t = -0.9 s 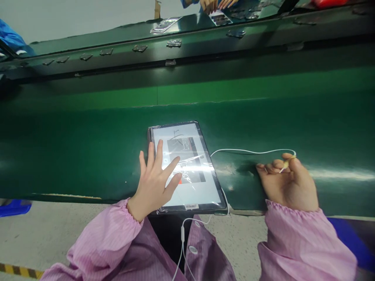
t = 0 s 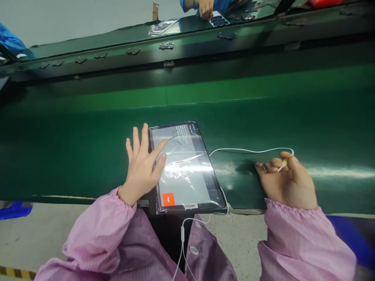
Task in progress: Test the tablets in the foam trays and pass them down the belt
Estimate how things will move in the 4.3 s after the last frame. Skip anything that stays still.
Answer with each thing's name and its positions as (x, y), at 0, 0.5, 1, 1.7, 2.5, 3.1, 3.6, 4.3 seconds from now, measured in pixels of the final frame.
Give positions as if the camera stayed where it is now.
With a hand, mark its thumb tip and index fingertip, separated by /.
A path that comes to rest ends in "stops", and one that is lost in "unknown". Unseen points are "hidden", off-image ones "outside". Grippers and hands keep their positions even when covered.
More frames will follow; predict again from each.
left hand: (162, 154)/(167, 140) (172, 160)/(176, 151) (146, 183)/(154, 168) (203, 217)/(197, 189) (141, 176)/(144, 171) (151, 175)/(156, 165) (172, 188)/(173, 166) (174, 204)/(174, 177)
right hand: (286, 154)/(281, 155) (287, 155)/(279, 155) (286, 155)/(281, 155) (284, 153)/(281, 153) (277, 155)/(274, 154) (278, 157)/(275, 156) stops

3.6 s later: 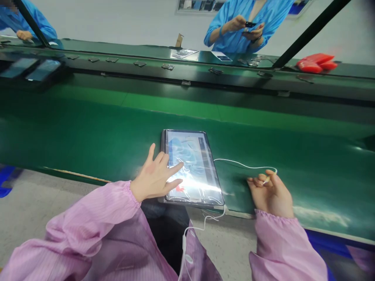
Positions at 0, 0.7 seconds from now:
left hand: (183, 180)/(184, 163) (183, 194)/(186, 172)

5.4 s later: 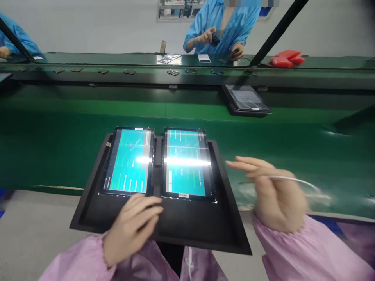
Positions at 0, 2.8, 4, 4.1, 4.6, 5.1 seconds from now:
white earphone cable with yellow plug: hidden (261, 184) (217, 118) (218, 117) (216, 117) (216, 119)
left hand: (154, 216)/(165, 212) (127, 205)/(142, 187) (186, 194)/(177, 167) (186, 194)/(177, 167) (187, 196)/(178, 168) (189, 196)/(175, 167)

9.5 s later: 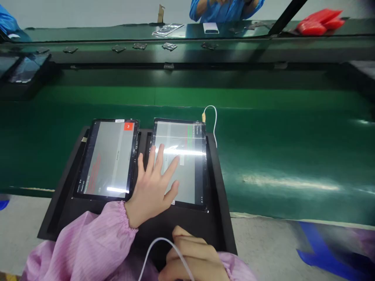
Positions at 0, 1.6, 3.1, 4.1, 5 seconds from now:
white earphone cable with yellow plug: (215, 125) (215, 124) (205, 110) (194, 126) (143, 112)
left hand: (173, 179)/(178, 157) (161, 142)/(160, 123) (162, 199)/(154, 173) (155, 210)/(156, 188) (105, 201)/(76, 172)
right hand: outside (225, 262)/(214, 257) (199, 116)/(200, 121) (179, 139)/(177, 143) (143, 115)/(143, 120)

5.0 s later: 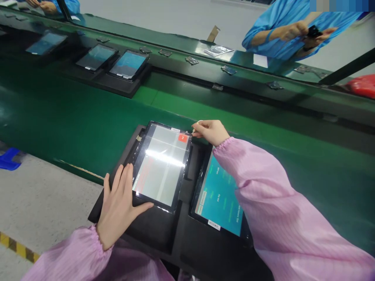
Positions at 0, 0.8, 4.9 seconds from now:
white earphone cable with yellow plug: (198, 123) (198, 125) (239, 197)
left hand: (152, 201)/(132, 165) (154, 199)/(134, 165) (146, 167)/(151, 157)
right hand: (193, 126)/(193, 131) (194, 128)/(195, 134) outside/(173, 277)

